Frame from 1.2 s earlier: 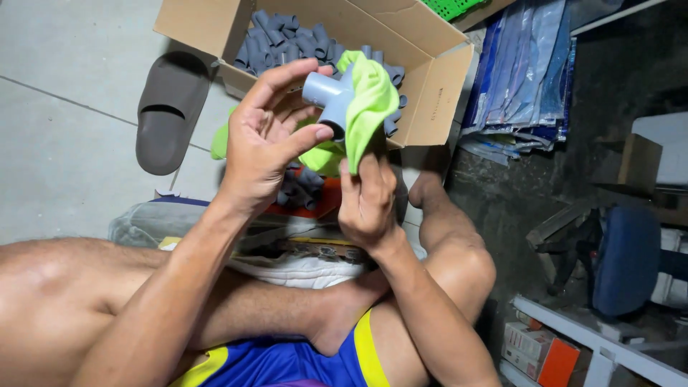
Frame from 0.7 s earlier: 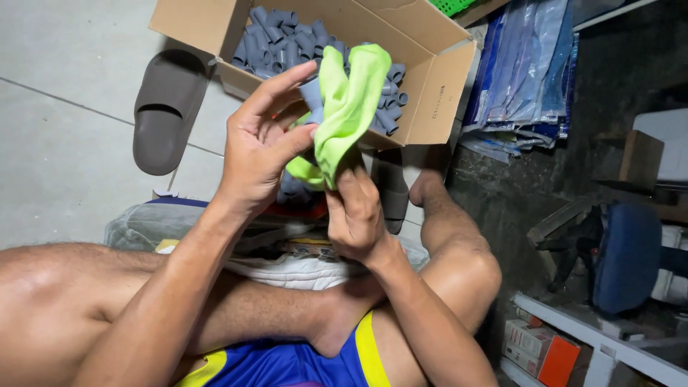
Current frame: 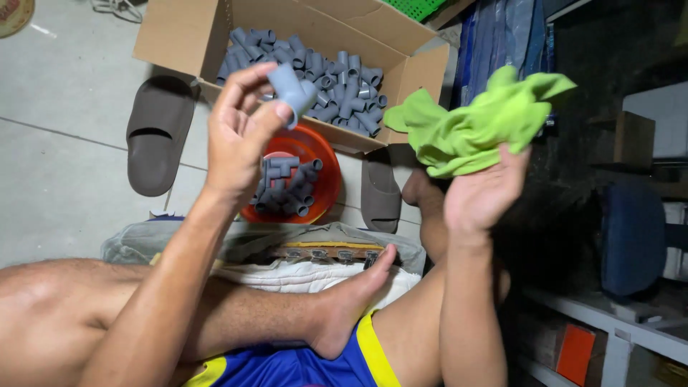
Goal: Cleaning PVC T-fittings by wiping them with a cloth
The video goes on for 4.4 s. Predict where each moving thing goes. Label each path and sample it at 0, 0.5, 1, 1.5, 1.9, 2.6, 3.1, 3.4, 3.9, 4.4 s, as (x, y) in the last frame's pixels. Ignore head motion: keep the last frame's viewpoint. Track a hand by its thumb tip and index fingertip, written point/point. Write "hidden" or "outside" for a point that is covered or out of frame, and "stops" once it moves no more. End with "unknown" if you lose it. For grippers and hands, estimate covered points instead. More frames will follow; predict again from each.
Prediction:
gray PVC T-fitting: (292, 94) (313, 123) (322, 142) (309, 126) (325, 153) (339, 160) (331, 143) (315, 149) (316, 151) (345, 180)
lime green cloth: (476, 124) (340, 128) (341, 119) (336, 130) (346, 142) (341, 134) (360, 137) (339, 134) (336, 130) (339, 165)
left hand: (285, 110)/(273, 69) (312, 144)/(300, 94) (325, 163)/(315, 107) (314, 143)/(306, 102) (331, 167)/(322, 125) (347, 179)/(344, 134) (336, 160)/(328, 114) (324, 157)/(320, 114) (325, 164)/(311, 130) (351, 202)/(364, 161)
right hand: (505, 147)/(518, 114) (309, 218)/(327, 164) (317, 180)/(339, 128) (310, 189)/(320, 157) (340, 181)/(343, 150) (377, 172)/(354, 146) (369, 187)/(350, 158) (341, 202)/(340, 158) (362, 160)/(340, 150) (371, 145)/(354, 157)

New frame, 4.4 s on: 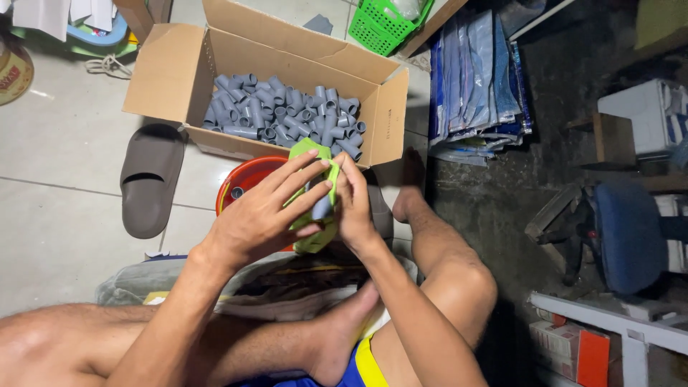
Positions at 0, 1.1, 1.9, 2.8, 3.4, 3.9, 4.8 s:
gray PVC T-fitting: (320, 202) (324, 193) (304, 207) (315, 187) (304, 194) (304, 192) (293, 164)
lime green cloth: (314, 188) (310, 189) (315, 179) (314, 182) (326, 175) (327, 170) (315, 188)
left hand: (327, 222)/(333, 182) (318, 203)/(321, 174) (301, 189)/(296, 174) (314, 198)/(309, 164) (296, 177)/(298, 164) (293, 179)/(295, 155) (283, 168)/(288, 156)
right hand: (343, 168)/(330, 180) (340, 163)/(339, 183) (323, 198)/(327, 202) (343, 172)/(341, 186) (318, 190)/(326, 188) (327, 186)/(330, 184) (342, 160)/(331, 155)

